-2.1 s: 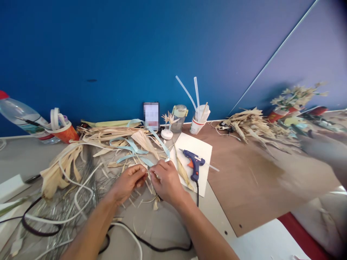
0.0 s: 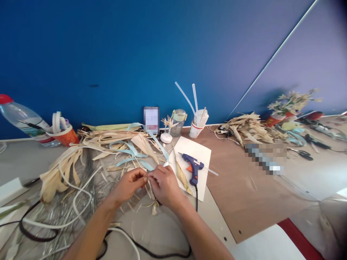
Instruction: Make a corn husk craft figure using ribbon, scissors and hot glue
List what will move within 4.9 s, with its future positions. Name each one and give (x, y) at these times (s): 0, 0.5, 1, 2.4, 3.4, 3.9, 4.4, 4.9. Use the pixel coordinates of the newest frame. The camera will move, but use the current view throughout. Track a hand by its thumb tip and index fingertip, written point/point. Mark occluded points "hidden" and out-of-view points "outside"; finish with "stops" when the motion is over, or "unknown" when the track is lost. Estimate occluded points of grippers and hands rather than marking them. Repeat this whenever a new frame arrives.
black-handled scissors: hidden (156, 195) (156, 195) (153, 191) (165, 201) (137, 186) (140, 185) (142, 186)
thin husk-wrapped wire stem: (147, 176) (123, 164) (114, 145) (118, 157) (121, 160) (128, 165) (129, 165) (131, 166)
left hand: (150, 178)/(147, 181) (128, 168)/(125, 170) (114, 160)/(110, 161) (122, 162)/(119, 163) (126, 163)/(124, 163) (130, 164)/(129, 165) (133, 167)/(131, 169) (133, 168)/(131, 169)
right hand: (151, 177)/(148, 179) (160, 169)/(154, 166) (170, 164)/(165, 159) (156, 195)/(158, 186) (169, 204)/(160, 191) (141, 185)/(136, 184) (139, 186)/(133, 183) (142, 186)/(136, 178)

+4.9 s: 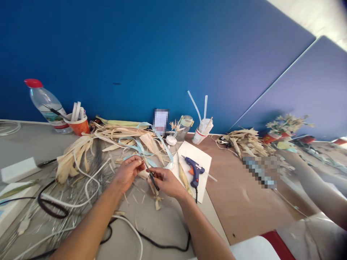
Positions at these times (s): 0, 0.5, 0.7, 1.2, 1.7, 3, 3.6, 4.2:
black-handled scissors: (152, 178) (158, 174) (162, 176) (160, 183) (164, 186) stops
thin husk-wrapped wire stem: (142, 160) (141, 158) (138, 154) (143, 159) (150, 165) (154, 169) (147, 161) (155, 165)
left hand: (143, 162)/(142, 162) (143, 158)/(141, 160) (140, 155)/(139, 157) (147, 160)/(146, 161) (151, 164)/(151, 166) (153, 168)/(152, 172) (145, 165)/(150, 161) (152, 167)/(153, 164)
right hand: (150, 179)/(144, 172) (159, 176)/(152, 171) (165, 181)/(162, 173) (165, 187)/(164, 185) (166, 175)/(163, 169) (157, 172)/(155, 174) (171, 161)/(169, 164) (158, 167)/(157, 169)

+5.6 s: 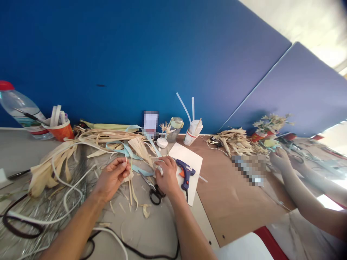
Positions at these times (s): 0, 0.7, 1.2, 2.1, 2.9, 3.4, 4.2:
thin husk-wrapped wire stem: (126, 161) (117, 159) (110, 155) (125, 165) (127, 160) (127, 163) (128, 164)
large tapered corn husk leaf: (140, 149) (137, 147) (147, 127) (134, 156) (147, 155) (138, 158) (137, 158)
left hand: (128, 163)/(127, 162) (122, 161)/(121, 161) (117, 159)/(117, 159) (131, 167)/(131, 166) (130, 164)/(128, 163) (130, 163)/(129, 163) (132, 166)/(131, 166)
right hand: (158, 169)/(154, 163) (149, 156)/(150, 156) (156, 138)/(154, 135) (148, 145)/(142, 136) (148, 167)/(147, 171) (145, 171)/(145, 175) (145, 172)/(146, 176)

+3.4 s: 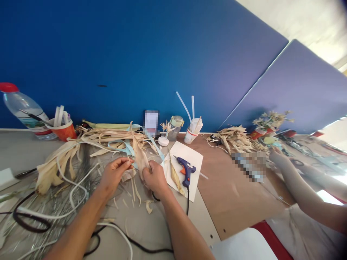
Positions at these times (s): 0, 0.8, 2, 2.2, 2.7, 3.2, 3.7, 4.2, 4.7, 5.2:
thin husk-wrapped wire stem: (129, 160) (131, 161) (107, 154) (106, 154) (111, 159) (116, 156) (113, 159) hidden hidden hidden
large tapered corn husk leaf: (140, 155) (139, 155) (151, 153) (151, 153) (157, 155) stops
small square corn husk piece: (128, 176) (128, 176) (128, 176) (128, 176) (128, 176) (127, 174) (134, 168) (143, 157) (132, 160) (135, 164)
left hand: (133, 161)/(131, 161) (134, 163)/(134, 164) (121, 156)/(119, 156) (118, 155)/(116, 155) (121, 156)/(119, 157) (122, 156)/(120, 156) (121, 157)/(121, 157) (134, 164)/(135, 164) (133, 163)/(133, 164) (136, 166)/(137, 167)
right hand: (147, 169)/(147, 172) (147, 169)/(148, 173) (153, 160)/(153, 165) (153, 160)/(152, 164) (155, 161)/(165, 148) (132, 174)/(130, 168) (136, 172)/(141, 166) (150, 160)/(148, 161) (150, 177)/(149, 173) (157, 193)/(156, 180)

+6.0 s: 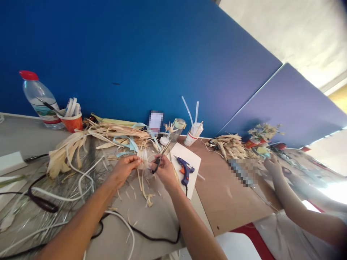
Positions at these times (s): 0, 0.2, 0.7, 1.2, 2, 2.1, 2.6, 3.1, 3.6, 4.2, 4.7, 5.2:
black-handled scissors: (160, 159) (151, 157) (160, 154) (159, 155) (149, 158) (146, 160) (145, 166) (146, 167) (147, 165) (162, 152) (162, 153) (161, 154)
small square corn husk piece: (144, 159) (143, 159) (146, 157) (148, 158) (130, 153) (128, 153) (129, 153) (130, 153) (131, 153) (148, 157) (146, 161) (148, 157)
left hand: (144, 160)/(143, 163) (143, 160)/(143, 163) (144, 162)/(144, 165) (146, 165)/(144, 166) (136, 155)/(135, 159) (134, 155)/(134, 159) (134, 155)/(133, 159) (135, 155)/(134, 158) (136, 156)/(134, 159) (145, 162)/(143, 164) (143, 159)/(143, 160) (143, 159)/(142, 160)
right hand: (151, 165)/(155, 157) (147, 162)/(151, 155) (154, 160)/(157, 153) (153, 162)/(154, 154) (148, 169)/(147, 162) (146, 172)/(145, 165) (144, 175)/(142, 169) (142, 177)/(140, 171) (141, 175)/(140, 170) (153, 162)/(156, 156) stops

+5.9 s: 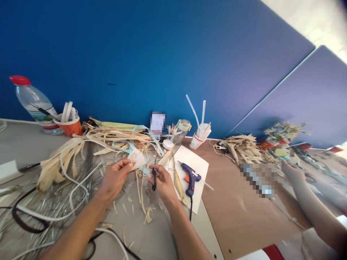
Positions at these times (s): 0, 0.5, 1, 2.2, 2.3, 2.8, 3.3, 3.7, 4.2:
black-handled scissors: (155, 173) (146, 178) (145, 179) (147, 177) (147, 177) (146, 177) (162, 165) stops
small square corn husk piece: (137, 159) (136, 158) (136, 158) (136, 159) (136, 159) (136, 158) (144, 170) (153, 169) (151, 168)
left hand: (135, 163)/(133, 163) (136, 163)/(133, 163) (135, 163)/(133, 163) (136, 163)/(133, 163) (136, 163)/(134, 163) (135, 163)/(134, 163) (142, 173)/(142, 175) (142, 173)/(141, 174) (146, 174)/(147, 175)
right hand: (148, 176)/(150, 168) (138, 181)/(141, 175) (137, 182)/(139, 176) (140, 177)/(139, 177) (140, 176)/(139, 177) (139, 177)/(139, 177) (153, 169)/(157, 164) (159, 167)/(164, 162) (156, 169)/(161, 164)

